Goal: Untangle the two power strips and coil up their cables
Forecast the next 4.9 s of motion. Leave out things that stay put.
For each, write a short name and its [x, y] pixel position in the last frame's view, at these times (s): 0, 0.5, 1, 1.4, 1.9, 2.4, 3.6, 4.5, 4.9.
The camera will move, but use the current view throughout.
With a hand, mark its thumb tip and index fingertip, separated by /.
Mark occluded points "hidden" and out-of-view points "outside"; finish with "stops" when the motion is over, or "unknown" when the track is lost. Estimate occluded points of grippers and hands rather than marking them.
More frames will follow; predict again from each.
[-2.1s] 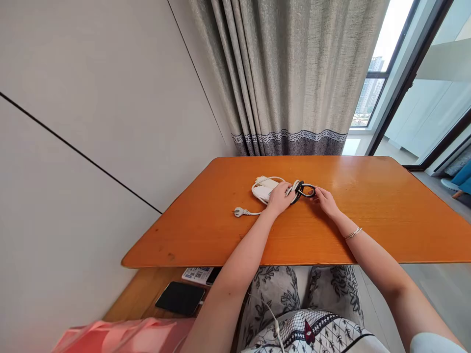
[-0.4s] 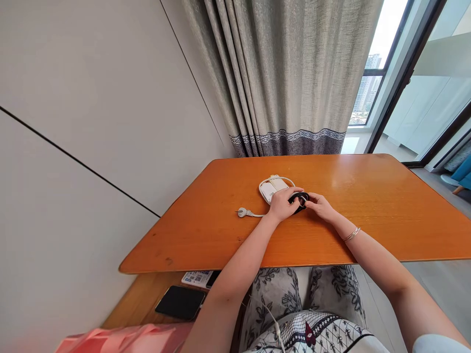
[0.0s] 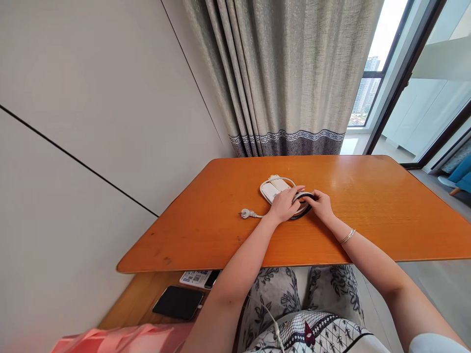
yellowish power strip with black cable: [280, 183] [279, 182] [277, 181] [281, 185] [278, 182] [269, 179] [270, 191] [281, 180] [283, 178]
white power strip with white cable: [269, 191] [270, 191] [268, 190] [272, 194] [267, 193] [255, 193] [251, 195] [279, 194] [279, 194]
left hand: [296, 201]/[305, 188] [296, 197]/[300, 185] [284, 185]/[288, 182] [299, 199]/[303, 201] [290, 200]/[297, 200] [279, 191]/[278, 193] [273, 172]/[274, 183] [293, 157]/[289, 163] [280, 143]/[275, 158]
right hand: [302, 196]/[308, 201] [311, 195]/[309, 187] [311, 198]/[307, 190] [308, 203]/[300, 199] [315, 207]/[306, 191] [313, 217]/[311, 212] [316, 188]/[310, 186] [319, 135]/[310, 140] [311, 144]/[307, 146]

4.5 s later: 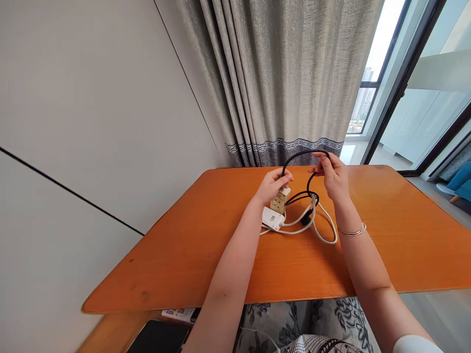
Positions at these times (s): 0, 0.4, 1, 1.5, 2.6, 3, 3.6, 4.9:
yellowish power strip with black cable: [280, 201] [282, 199] [270, 208] [262, 202] [267, 210] [268, 213] [265, 205] [279, 208]
left hand: [294, 175]/[289, 180] [279, 162]/[274, 177] [249, 152]/[248, 170] [219, 150]/[221, 168] [246, 150]/[243, 171] [242, 148]/[239, 173] [267, 156]/[267, 173] [225, 150]/[233, 171]
right hand: [322, 153]/[312, 156] [314, 161]/[308, 162] [316, 184]/[315, 190] [346, 167]/[345, 168] [287, 199]/[282, 189] [285, 196]/[284, 183] [283, 195]/[281, 201] [294, 204]/[290, 207]

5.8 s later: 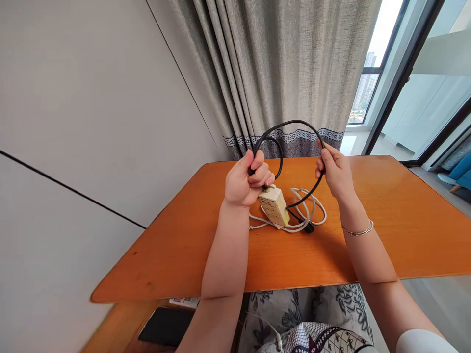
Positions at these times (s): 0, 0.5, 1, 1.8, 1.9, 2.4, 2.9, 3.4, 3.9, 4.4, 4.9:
yellowish power strip with black cable: [274, 206] [273, 197] [275, 202] [282, 212] [285, 213] [285, 212] [282, 219] [269, 204] [282, 193] [281, 216] [274, 221]
left hand: [248, 142]/[249, 167] [256, 139]/[259, 167] [282, 158]/[284, 173] [284, 155]/[280, 188] [282, 154]/[278, 187] [287, 170]/[288, 187] [238, 139]/[245, 166] [216, 129]/[234, 163] [302, 172]/[295, 182] [297, 172]/[295, 186] [282, 160]/[276, 192]
right hand: [319, 146]/[310, 141] [297, 187]/[289, 168] [289, 212]/[272, 194] [301, 164]/[292, 156] [300, 165]/[288, 155] [306, 167]/[293, 162] [290, 185]/[285, 173] [296, 169]/[289, 161] [303, 201]/[289, 194] [293, 185]/[328, 125] [301, 182]/[321, 126]

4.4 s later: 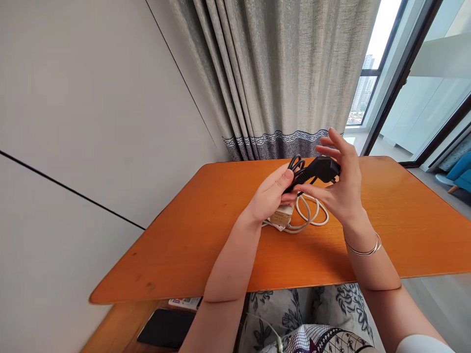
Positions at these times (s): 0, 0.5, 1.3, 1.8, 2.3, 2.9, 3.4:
yellowish power strip with black cable: [283, 214] [276, 219] [288, 219] [271, 200] [279, 185] [308, 176] [303, 173]
left hand: [299, 170]/[296, 185] [285, 159]/[278, 191] [268, 140]/[278, 162] [194, 135]/[219, 148] [217, 129]/[234, 148] [287, 158]/[286, 174] [294, 162]/[298, 177]
right hand: [295, 184]/[329, 126] [302, 180]/[322, 127] [313, 157]/[291, 154] [279, 216]/[268, 184] [299, 196]/[285, 174] [312, 180]/[338, 122] [303, 167]/[299, 164]

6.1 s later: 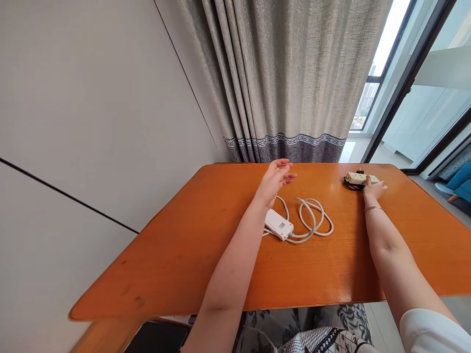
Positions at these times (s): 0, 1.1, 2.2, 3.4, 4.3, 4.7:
white power strip with white cable: [278, 225] [278, 225] [271, 218] [277, 218] [285, 205] [277, 206]
left hand: [289, 166]/[287, 163] [284, 165]/[283, 162] [308, 237]/[305, 240] [308, 198]/[306, 208] [293, 168]/[287, 170] [291, 168]/[285, 174]
right hand: [368, 174]/[378, 176] [368, 184]/[368, 186] [368, 183]/[367, 185] [354, 175]/[352, 179] [303, 199]/[300, 198] [334, 166]/[329, 170]

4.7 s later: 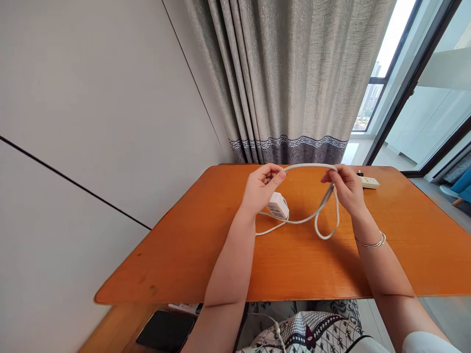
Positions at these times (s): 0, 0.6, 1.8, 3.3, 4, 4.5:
white power strip with white cable: [278, 206] [269, 192] [286, 201] [268, 191] [281, 208] [288, 216]
left hand: [290, 173]/[285, 177] [214, 150]/[222, 165] [271, 165]/[270, 174] [237, 152]/[241, 158] [301, 175]/[303, 177] [315, 190]/[308, 208]
right hand: [330, 171]/[327, 174] [327, 186]/[327, 190] [302, 191]/[303, 177] [317, 177]/[312, 182] [307, 203]/[298, 199] [309, 201]/[305, 186]

